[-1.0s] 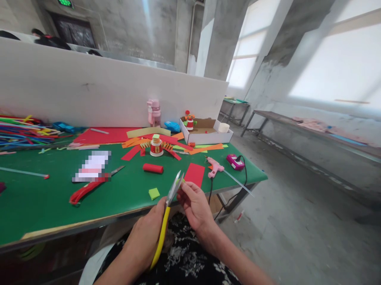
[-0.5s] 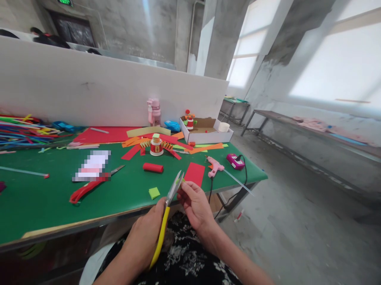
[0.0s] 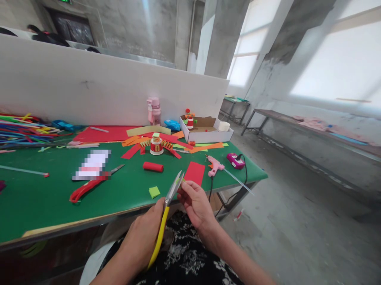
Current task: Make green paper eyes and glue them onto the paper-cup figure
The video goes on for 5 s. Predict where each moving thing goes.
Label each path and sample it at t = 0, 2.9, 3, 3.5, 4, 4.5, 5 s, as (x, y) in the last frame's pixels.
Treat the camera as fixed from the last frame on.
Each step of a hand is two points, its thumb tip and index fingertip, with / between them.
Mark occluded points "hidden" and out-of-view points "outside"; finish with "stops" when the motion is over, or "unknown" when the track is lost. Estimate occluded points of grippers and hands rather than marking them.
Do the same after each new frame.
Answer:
shears with yellow and red handles: (167, 206) (148, 228) (149, 225) (160, 213) (161, 213) (158, 216) (156, 219)
small rounded green paper piece: (180, 183) (174, 195) (173, 195) (179, 183) (177, 188) (175, 191) (175, 194)
left hand: (158, 219)/(166, 204) (143, 237)/(153, 222) (144, 236)/(156, 221) (156, 225)/(164, 212) (155, 225)/(164, 206) (153, 233)/(163, 208) (148, 237)/(159, 220)
right hand: (181, 183)/(182, 186) (174, 198)/(177, 198) (174, 196)/(176, 196) (178, 184)/(177, 187) (175, 188)/(175, 193) (173, 192)/(174, 195) (173, 195)/(175, 198)

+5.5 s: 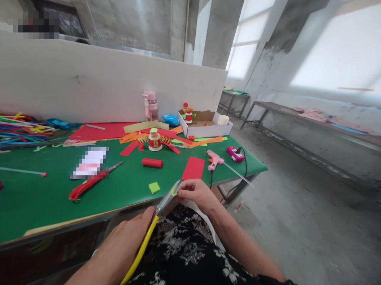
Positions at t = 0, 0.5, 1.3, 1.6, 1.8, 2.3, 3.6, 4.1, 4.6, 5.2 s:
small rounded green paper piece: (175, 191) (175, 187) (180, 179) (178, 182) (177, 183) (177, 183) (176, 191) (177, 196) (178, 192) (179, 173)
right hand: (174, 193)/(176, 194) (174, 189)/(176, 190) (179, 177)/(178, 178) (177, 180)/(177, 183) (173, 183)/(175, 185) (173, 184)/(174, 186) (173, 195)/(175, 194) (173, 201)/(176, 199) (175, 199)/(176, 196) (177, 176)/(175, 175)

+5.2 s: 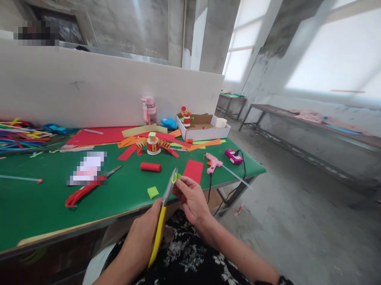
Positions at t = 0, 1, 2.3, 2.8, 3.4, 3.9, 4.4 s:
shears with yellow and red handles: (164, 207) (162, 209) (154, 223) (151, 227) (154, 217) (164, 205) (164, 207)
small rounded green paper piece: (177, 177) (175, 184) (174, 192) (175, 195) (174, 185) (176, 174) (177, 177)
left hand: (156, 223)/(165, 206) (156, 223)/(164, 209) (145, 240)/(157, 216) (146, 245)/(156, 222) (152, 230)/(160, 217) (162, 221)/(168, 206) (158, 221)/(166, 205)
right hand: (175, 180)/(174, 179) (173, 185)/(174, 186) (171, 196)/(173, 197) (171, 200)/(173, 199) (173, 189)/(172, 189) (175, 176)/(174, 177) (175, 178)/(176, 180)

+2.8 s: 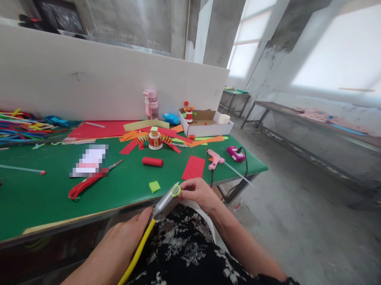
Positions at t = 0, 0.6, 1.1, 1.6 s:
shears with yellow and red handles: (152, 221) (156, 211) (165, 200) (165, 202)
small rounded green paper piece: (177, 190) (176, 181) (179, 169) (180, 173)
left hand: (148, 238)/(158, 216) (154, 224)/(162, 211) (164, 215)/(170, 201) (160, 215)/(167, 200)
right hand: (173, 195)/(175, 194) (176, 184)/(174, 185) (178, 171)/(177, 172) (178, 173)/(178, 175)

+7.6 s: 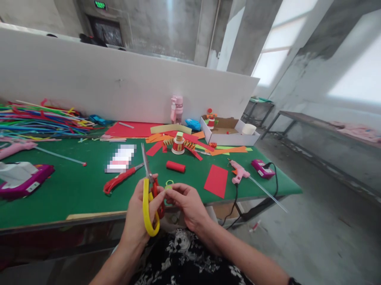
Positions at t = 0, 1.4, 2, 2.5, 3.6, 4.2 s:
shears with yellow and red handles: (148, 182) (175, 205) (176, 205) (174, 207) (168, 214) (165, 218)
small rounded green paper piece: (167, 188) (187, 190) (188, 190) hidden hidden hidden
left hand: (169, 187)/(158, 177) (166, 219)/(174, 195) (167, 219)/(176, 195) (160, 221)/(173, 197) (152, 227)/(168, 203) (143, 230)/(163, 205)
right hand: (164, 190)/(167, 191) (187, 183)/(187, 184) (189, 184)/(187, 185) (188, 185)/(187, 186) (184, 191)/(185, 194) (183, 196)/(186, 198)

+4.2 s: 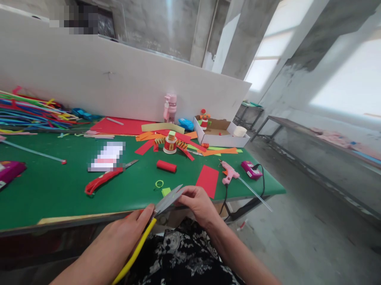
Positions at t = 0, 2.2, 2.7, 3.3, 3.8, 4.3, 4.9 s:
shears with yellow and red handles: (153, 219) hidden hidden (39, 187) stops
small rounded green paper piece: hidden (186, 184) (185, 173) (164, 164) (163, 163) (170, 176) (183, 174)
right hand: (172, 197)/(175, 198) (185, 183)/(187, 182) (181, 173)/(185, 173) (165, 162)/(165, 164) (163, 162)/(163, 164) (171, 173)/(172, 176) (184, 173)/(180, 169)

